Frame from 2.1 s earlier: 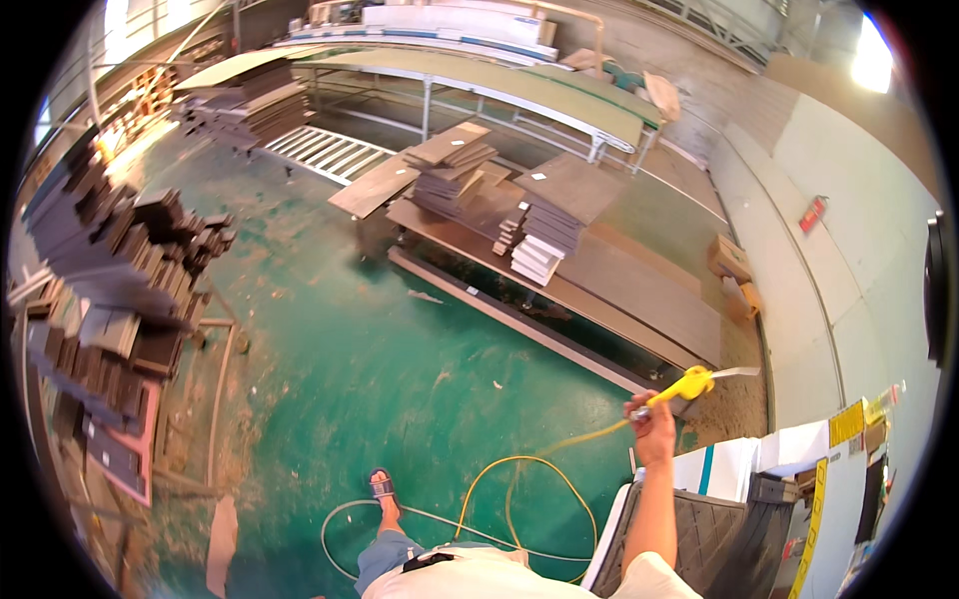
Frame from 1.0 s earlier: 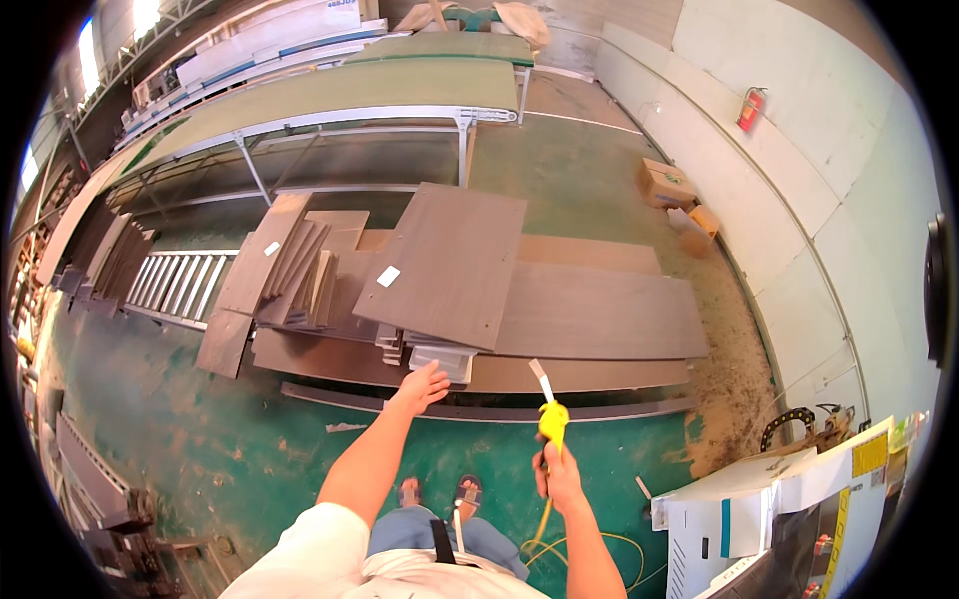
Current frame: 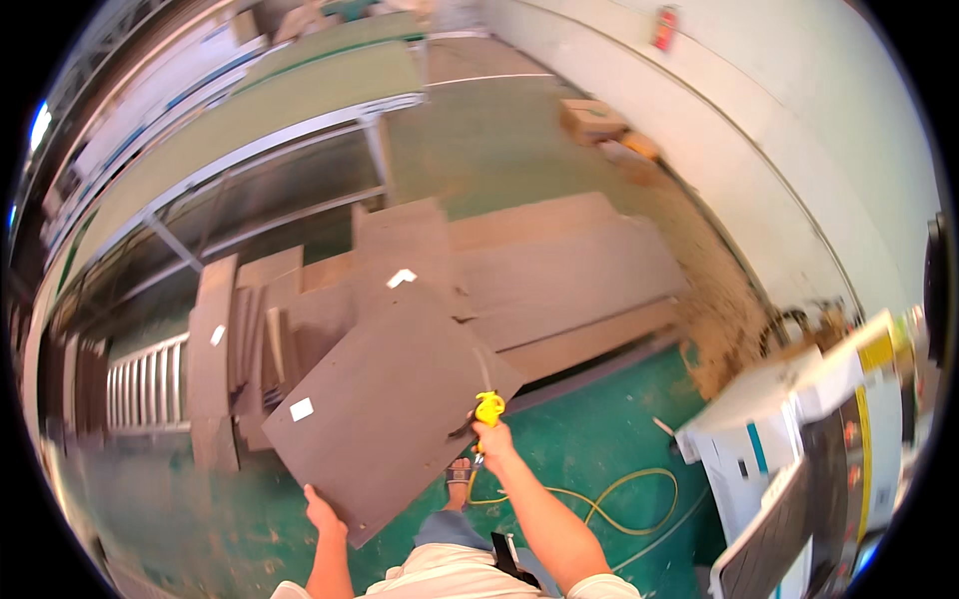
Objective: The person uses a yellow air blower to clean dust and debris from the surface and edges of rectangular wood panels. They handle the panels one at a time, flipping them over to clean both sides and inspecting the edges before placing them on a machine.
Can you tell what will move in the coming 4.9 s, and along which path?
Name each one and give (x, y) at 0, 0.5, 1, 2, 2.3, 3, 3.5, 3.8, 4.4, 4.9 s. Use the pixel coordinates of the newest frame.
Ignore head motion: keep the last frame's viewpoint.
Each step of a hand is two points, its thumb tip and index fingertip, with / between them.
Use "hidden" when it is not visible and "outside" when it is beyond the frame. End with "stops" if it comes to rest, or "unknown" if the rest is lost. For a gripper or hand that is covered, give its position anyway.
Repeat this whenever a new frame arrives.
yellow air blow gun: (489, 407) outside outside outside outside outside (786, 533) (789, 511) (795, 563) (793, 566)
brown wood panel with white label: (390, 412) (618, 503) (728, 552) (789, 557) (794, 558) (786, 546) (785, 541) (785, 543) (775, 546) (776, 547)
left hand: (307, 482)/(323, 486) (510, 443)/(507, 443) (704, 483)/(686, 489) (741, 574)/(753, 565) (734, 596)/(753, 581) (714, 558)/(740, 524) (716, 556)/(715, 523) (717, 556)/(714, 525) (705, 557)/(715, 525) (714, 537)/(739, 527)
right hand: (471, 420)/(469, 412) (603, 592)/(608, 584) outside outside outside outside (784, 545)/(772, 548) (791, 520)/(778, 520) (794, 565)/(790, 562) (790, 571)/(787, 566)

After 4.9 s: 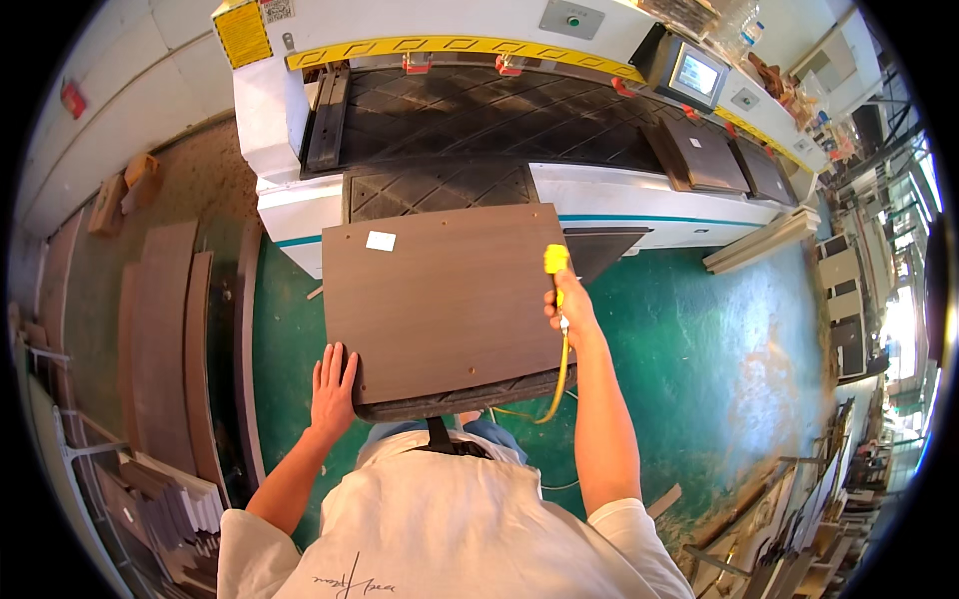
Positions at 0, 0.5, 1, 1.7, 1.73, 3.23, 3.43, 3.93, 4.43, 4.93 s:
yellow air blow gun: (556, 261) (432, 433) (389, 279) (391, 283) (431, 249) (565, 273) (450, 348) (604, 422) (492, 413) (497, 341)
brown wood panel with white label: (447, 302) (459, 276) (438, 158) (441, 156) (426, 154) (445, 159) (447, 159) (438, 164) (440, 206) (445, 317)
left hand: (344, 390)/(354, 353) (304, 356)/(319, 315) (381, 104)/(343, 108) (363, 90)/(335, 101) (356, 90)/(329, 102) (376, 89)/(345, 94) (376, 89)/(344, 93) (346, 121)/(327, 100) (257, 248)/(263, 222) (339, 407)/(345, 375)
right hand: (556, 273)/(548, 269) (471, 449)/(440, 402) (398, 311)/(406, 274) (426, 290)/(425, 262) (443, 283)/(437, 259) (567, 281)/(556, 286) (473, 362)/(455, 370) (621, 427)/(606, 439) (516, 418)/(503, 423) (494, 370)/(493, 365)

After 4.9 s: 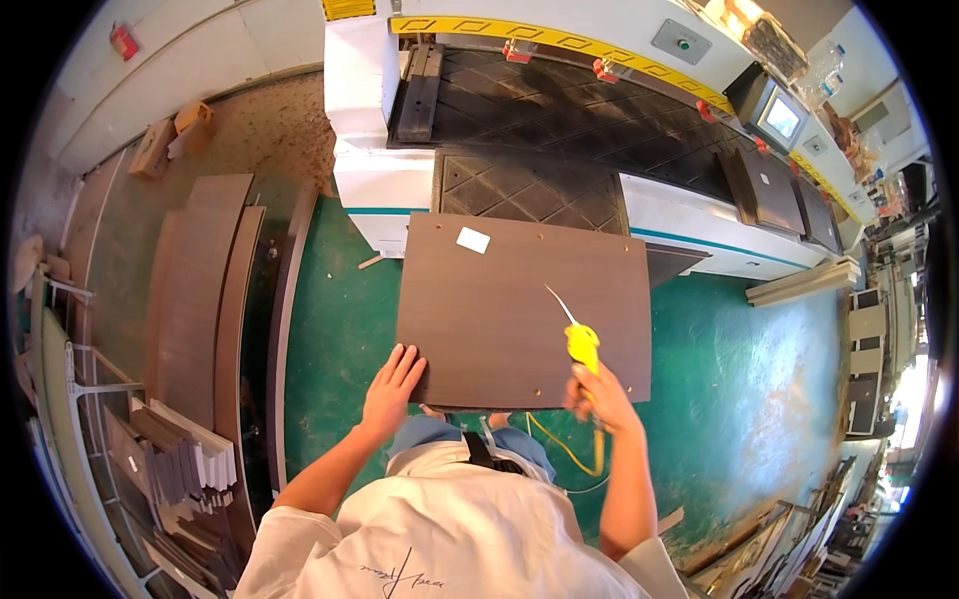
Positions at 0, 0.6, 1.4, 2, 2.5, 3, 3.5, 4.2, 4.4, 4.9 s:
yellow air blow gun: (581, 346) (325, 352) (400, 383) (347, 382) (350, 397) (295, 406) (351, 401) (358, 456) (350, 448) (343, 441)
small metal scraper blade: hidden hidden (718, 28) (501, 245) (463, 255) (526, 243) (583, 232) (535, 247) (517, 238) (474, 217)
left hand: (406, 389)/(421, 358) (348, 363)/(358, 350) (423, 402)/(411, 402) (352, 391)/(342, 382) (364, 398)/(355, 404) (315, 405)/(307, 416) (380, 404)/(381, 414) (385, 459)/(381, 459) (373, 446)/(370, 446) (362, 444)/(359, 445)
right hand: (575, 374)/(572, 368) (613, 228)/(609, 221) (722, 41)/(726, 37) (507, 225)/(498, 241) (453, 254)/(459, 251) (569, 234)/(572, 233) (578, 230)/(577, 227) (539, 250)/(540, 252) (668, 233)/(667, 234) (475, 221)/(478, 221)

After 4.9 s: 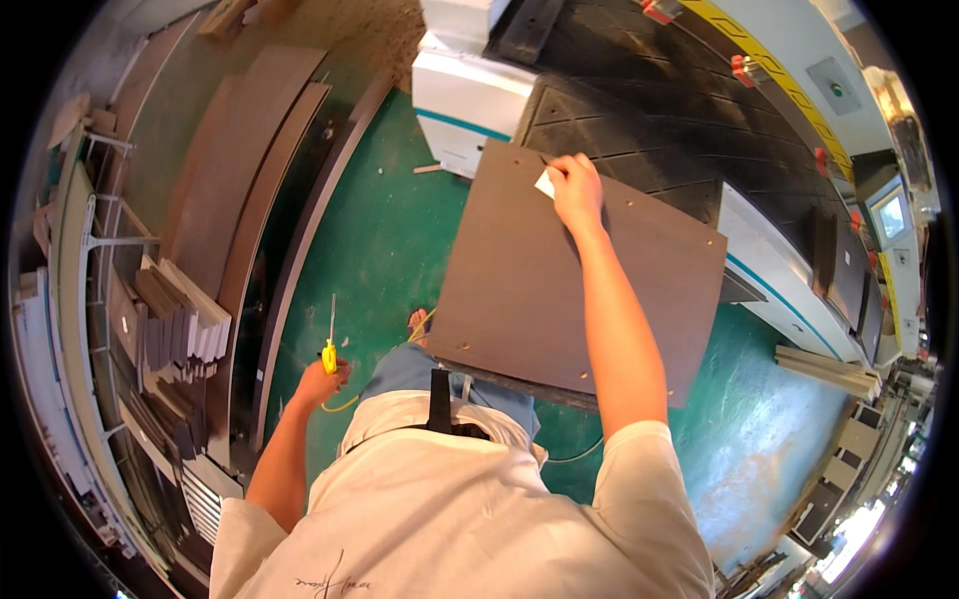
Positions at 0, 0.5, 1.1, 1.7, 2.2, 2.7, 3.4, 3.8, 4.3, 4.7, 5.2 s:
yellow air blow gun: (330, 358) (320, 388) (390, 305) (383, 323) (392, 332) (411, 313) (430, 345) (430, 344) (432, 344) (431, 342) (418, 319)
brown wood panel with white label: (569, 276) (569, 276) (569, 276) (581, 284) (571, 283) (577, 274) (577, 295) (573, 295) (576, 295) (570, 294) (562, 280)
small metal scraper blade: (550, 163) (626, 275) (683, 385) (697, 265) (713, 301) (626, 283) (460, 204) (465, 227) (461, 208) (559, 234) (673, 272)
left hand: (349, 367)/(346, 365) (334, 399)/(334, 399) (411, 323)/(407, 307) (416, 333)/(404, 338) (425, 334)/(414, 343) (441, 321)/(433, 322) (455, 338)/(451, 340) (454, 336)/(450, 339) (455, 335)/(449, 338) (456, 335)/(450, 338) (443, 327)/(437, 324)
right hand: (550, 167)/(553, 169) (423, 408)/(421, 402) (687, 393)/(687, 394) (705, 275)/(704, 267) (716, 299)/(717, 287) (631, 282)/(628, 262) (464, 200)/(459, 199) (470, 215)/(468, 219) (465, 193)/(466, 197) (480, 201)/(479, 203) (669, 244)/(665, 247)

